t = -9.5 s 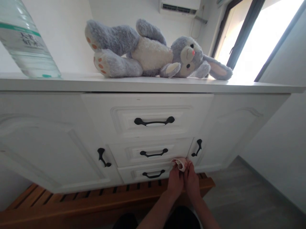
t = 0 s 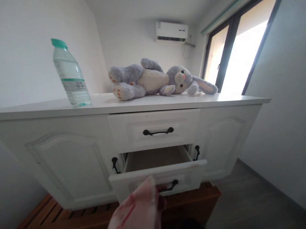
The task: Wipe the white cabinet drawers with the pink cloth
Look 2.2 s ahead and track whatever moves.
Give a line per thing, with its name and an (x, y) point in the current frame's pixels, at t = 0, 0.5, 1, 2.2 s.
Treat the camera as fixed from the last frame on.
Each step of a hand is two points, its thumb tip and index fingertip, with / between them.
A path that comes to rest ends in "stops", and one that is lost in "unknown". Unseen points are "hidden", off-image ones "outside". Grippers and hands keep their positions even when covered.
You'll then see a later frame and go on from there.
pink patterned cloth: hidden (136, 164) (161, 153) (124, 159)

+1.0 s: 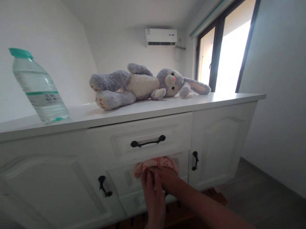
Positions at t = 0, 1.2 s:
pink patterned cloth: (155, 165) (114, 177)
left hand: (155, 173)/(150, 167) (109, 191)/(110, 183)
right hand: (151, 179)/(144, 171) (113, 191)/(109, 184)

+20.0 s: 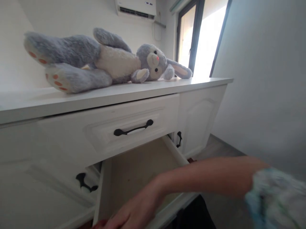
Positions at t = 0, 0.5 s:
pink patterned cloth: (100, 225) (193, 176)
right hand: outside (197, 178)/(201, 189)

